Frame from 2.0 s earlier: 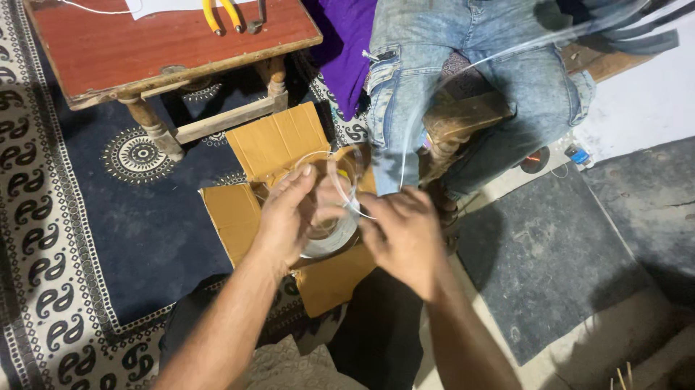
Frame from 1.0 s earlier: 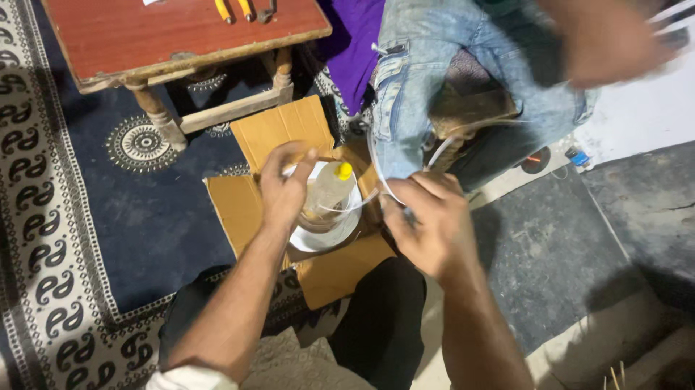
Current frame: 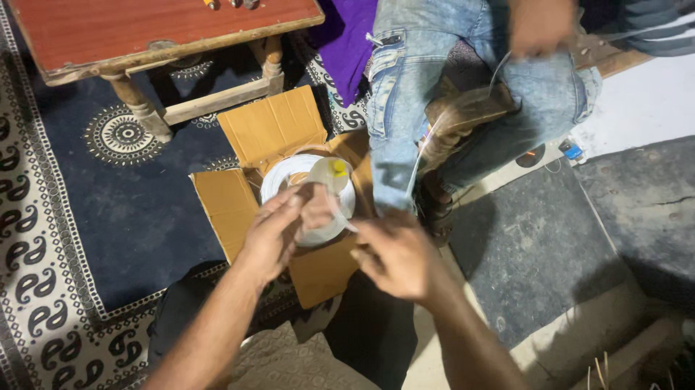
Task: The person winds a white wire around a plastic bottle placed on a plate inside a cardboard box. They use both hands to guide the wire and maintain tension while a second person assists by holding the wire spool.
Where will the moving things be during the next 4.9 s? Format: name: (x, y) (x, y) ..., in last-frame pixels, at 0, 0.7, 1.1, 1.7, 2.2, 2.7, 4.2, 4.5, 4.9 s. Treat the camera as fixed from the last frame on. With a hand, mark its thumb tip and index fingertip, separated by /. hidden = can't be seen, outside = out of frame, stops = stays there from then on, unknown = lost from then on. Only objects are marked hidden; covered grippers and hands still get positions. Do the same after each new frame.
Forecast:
white wire: (342, 220) (338, 121) (355, 182) (367, 176) (345, 207) (367, 181) (342, 196) (369, 171) (388, 164)
left hand: (299, 199)/(314, 191) (295, 123)/(319, 97) (325, 156)/(333, 144) (298, 181)/(286, 173) (351, 130)/(346, 138) (311, 129)/(315, 137) (302, 88)/(324, 109) (364, 191)/(358, 196) (344, 220)/(337, 208)
right hand: (358, 251)/(350, 226) (391, 195)/(390, 170) (377, 216)/(381, 202) (435, 187)/(439, 179) (376, 217)/(372, 211) (391, 184)/(392, 181) (382, 211)/(384, 196) (407, 191)/(410, 186) (444, 159)/(445, 153)

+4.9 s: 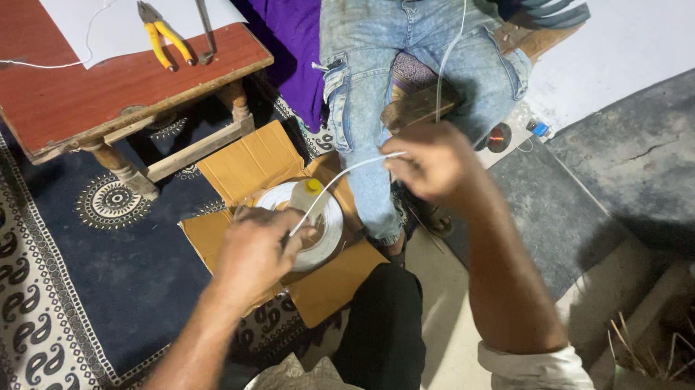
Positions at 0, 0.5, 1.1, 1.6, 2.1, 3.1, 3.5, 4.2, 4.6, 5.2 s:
white wire: (339, 175) (319, 184) (313, 154) (314, 153) (315, 223) (321, 214) (314, 153) (321, 190) (299, 177) (327, 193)
left hand: (313, 234)/(305, 225) (336, 188)/(334, 169) (300, 170)/(296, 165) (271, 185)/(252, 182) (277, 231)/(269, 228) (278, 185)/(283, 179) (294, 158)/(299, 143) (300, 171)/(295, 164) (289, 156)/(296, 140) (299, 186)/(300, 188)
right hand: (385, 160)/(384, 155) (340, 173)/(336, 170) (369, 156)/(357, 113) (362, 148)/(364, 145) (350, 189)/(346, 187) (346, 181)/(343, 165) (317, 202)/(317, 167) (371, 143)/(367, 123) (317, 208)/(314, 154) (381, 137)/(384, 119)

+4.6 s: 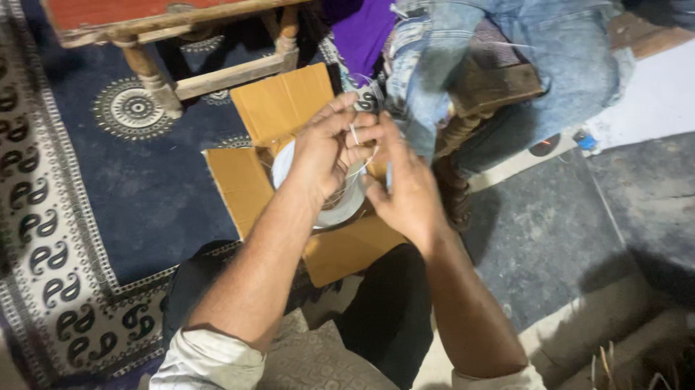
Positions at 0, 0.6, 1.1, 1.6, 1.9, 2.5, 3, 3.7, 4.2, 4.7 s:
white wire: (355, 135) (375, 161) (388, 142) (365, 159) (375, 182) (372, 159) (368, 183) (278, 62) (323, 156) (329, 176)
left hand: (349, 109)/(359, 93) (336, 144)/(335, 147) (337, 110)/(320, 103) (349, 119)/(362, 128) (326, 122)/(321, 122) (340, 106)/(342, 111) (338, 114)/(348, 116) (187, 85)/(217, 95) (214, 97)/(243, 102) (257, 112)/(282, 119)
right hand: (368, 174)/(386, 114) (482, 117)/(495, 96) (405, 146)/(409, 123) (374, 179)/(388, 129) (454, 134)/(457, 120) (418, 146)/(416, 134) (439, 145)/(439, 131) (216, 302)/(194, 278) (434, 135)/(424, 125) (415, 172)/(460, 149)

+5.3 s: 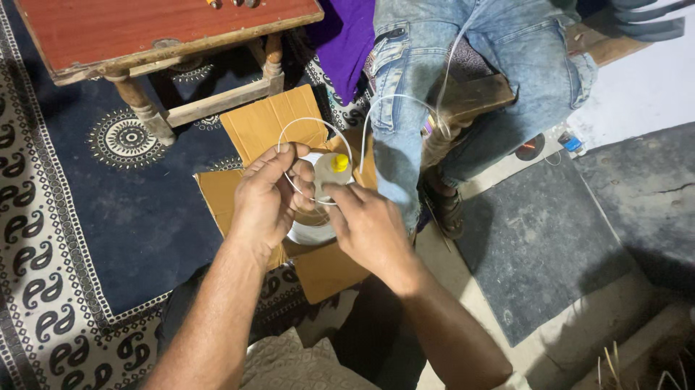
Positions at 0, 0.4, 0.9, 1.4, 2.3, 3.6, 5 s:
white wire: (324, 202) (356, 194) (350, 174) (357, 149) (377, 122) (334, 223) (435, 157)
left hand: (281, 144)/(303, 151) (287, 157)/(286, 164) (318, 145)/(324, 139) (295, 150)/(281, 151) (316, 170)/(297, 173) (324, 208)/(326, 195) unknown
right hand: (330, 207)/(327, 180) (376, 198)/(379, 188) (409, 178)/(429, 146) (395, 179)/(390, 167) (414, 155)/(413, 145) (410, 238)/(408, 223) (377, 218)/(375, 204)

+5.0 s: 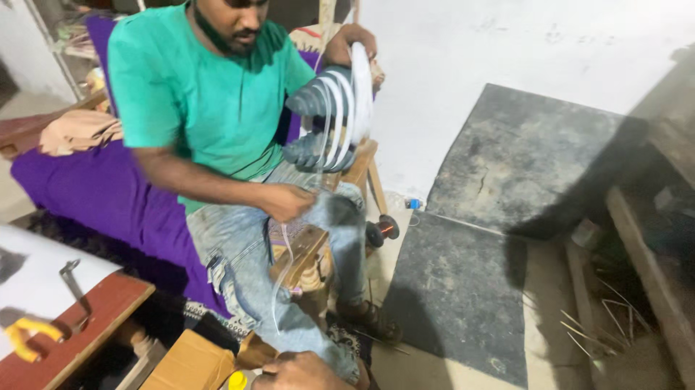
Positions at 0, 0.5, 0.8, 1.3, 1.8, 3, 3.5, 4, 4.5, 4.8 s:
white wire: (276, 303) (234, 304) (240, 327) (222, 327) (241, 316) (206, 322) (248, 347) (236, 312) (258, 353) (204, 345)
right hand: outside/(261, 383) outside/(193, 369) (262, 314)/(247, 297) outside/(228, 343) outside outside (238, 375)/(232, 369) (232, 327)/(225, 325) (210, 343)/(204, 345) (229, 311)/(221, 315)

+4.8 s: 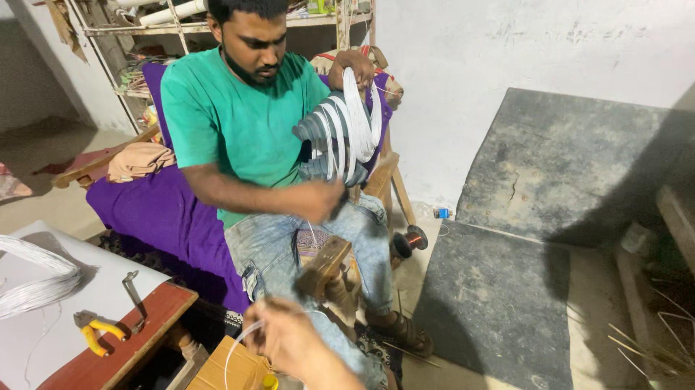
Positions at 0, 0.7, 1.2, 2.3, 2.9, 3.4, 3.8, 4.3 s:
white wire: (241, 338) (261, 277) (203, 324) outside (173, 362) (216, 375) (192, 378) (72, 314)
left hand: (250, 350)/(252, 342) (287, 383)/(288, 357) (182, 362)/(190, 356) outside outside outside outside (75, 345)/(70, 335)
right hand: (263, 309)/(255, 312) (238, 284)/(222, 290) (283, 337)/(290, 316) (251, 377)/(232, 386) outside/(271, 360) outside outside/(281, 389) outside

